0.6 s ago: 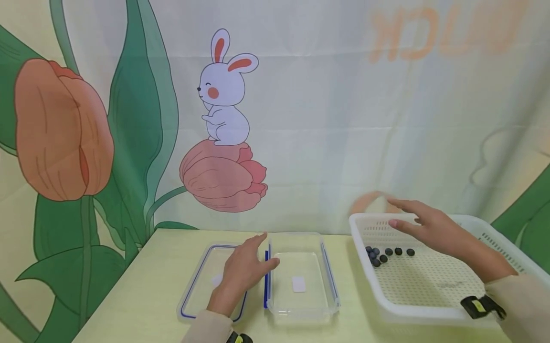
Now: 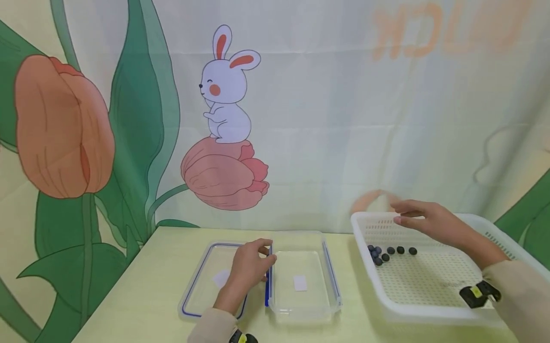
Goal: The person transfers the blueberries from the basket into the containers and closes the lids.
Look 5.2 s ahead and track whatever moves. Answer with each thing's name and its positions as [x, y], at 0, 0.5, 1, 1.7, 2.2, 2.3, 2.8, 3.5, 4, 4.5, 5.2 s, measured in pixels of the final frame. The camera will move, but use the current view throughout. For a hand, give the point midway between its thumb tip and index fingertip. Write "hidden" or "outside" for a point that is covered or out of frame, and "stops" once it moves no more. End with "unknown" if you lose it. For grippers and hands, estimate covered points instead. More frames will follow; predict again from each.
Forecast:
blueberry: [413, 251] [413, 251] [413, 251] [413, 251] [414, 251] [414, 251] [403, 225] [394, 214] [380, 221] [362, 230] [325, 258]
right hand: [383, 209] [387, 221] [396, 229] [402, 242] [403, 244] [403, 243] [393, 221] [386, 211] [372, 216] [355, 224] [320, 251]

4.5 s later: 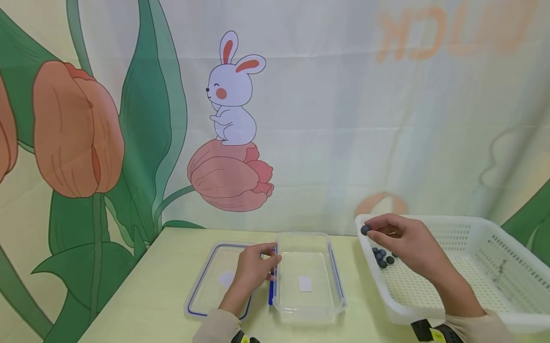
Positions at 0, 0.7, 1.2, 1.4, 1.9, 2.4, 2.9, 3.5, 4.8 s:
blueberry: [365, 230] [329, 256] [321, 267] [319, 279] [294, 298] stops
right hand: [359, 225] [324, 251] [316, 262] [316, 264] [321, 257] [346, 233] [376, 211] [385, 215] [396, 245]

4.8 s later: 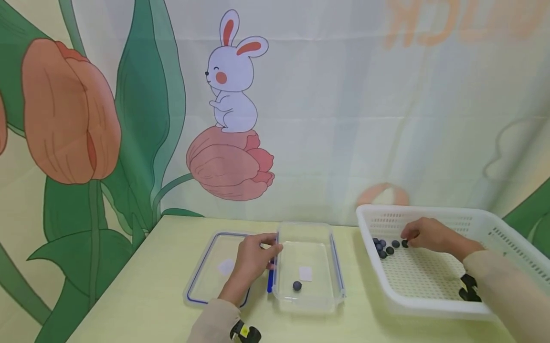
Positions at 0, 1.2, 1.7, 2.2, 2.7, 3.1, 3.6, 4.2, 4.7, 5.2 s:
blueberry: [405, 244] [403, 228] [397, 204] [388, 204] [367, 222] [353, 236] [337, 250] [322, 271] [309, 276] [309, 276]
right hand: [396, 237] [390, 224] [385, 202] [379, 204] [359, 220] [346, 233] [330, 245] [316, 266] [315, 269] [323, 258]

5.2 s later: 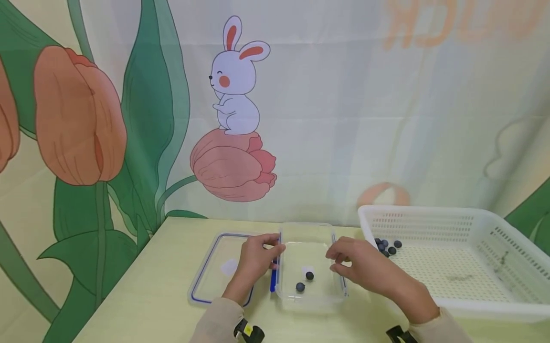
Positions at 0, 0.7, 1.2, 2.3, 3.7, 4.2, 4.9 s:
blueberry: [398, 244] [398, 244] [398, 244] [397, 243] [396, 217] [388, 206] [374, 226]
right hand: [325, 257] [368, 219] [377, 210] [387, 235] [383, 213] [378, 205] [366, 224]

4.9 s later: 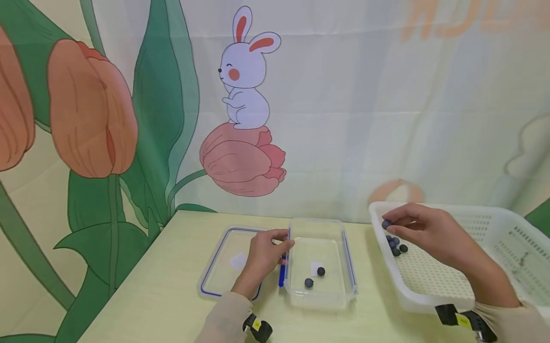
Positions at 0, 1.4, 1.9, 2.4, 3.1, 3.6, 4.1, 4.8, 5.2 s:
blueberry: [387, 225] [346, 257] [336, 272] [335, 275] [330, 301] stops
right hand: [377, 222] [340, 254] [329, 267] [328, 270] [340, 257] [370, 231] [384, 211] [387, 208] [391, 217]

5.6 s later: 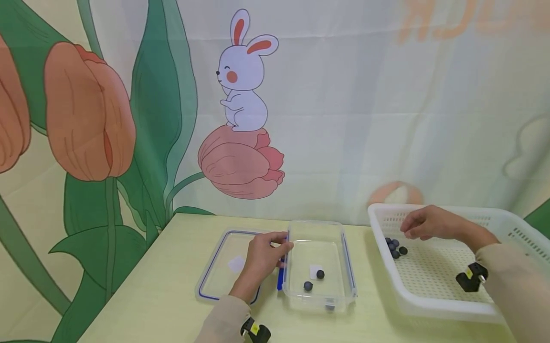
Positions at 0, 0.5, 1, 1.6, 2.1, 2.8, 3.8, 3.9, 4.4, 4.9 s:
blueberry: [403, 251] [403, 251] [404, 252] [403, 229] [401, 208] [399, 217] [357, 248] [352, 253] [332, 273] [327, 286]
right hand: [393, 229] [394, 241] [394, 245] [392, 223] [392, 205] [390, 213] [350, 242] [345, 245] [326, 264] [320, 276]

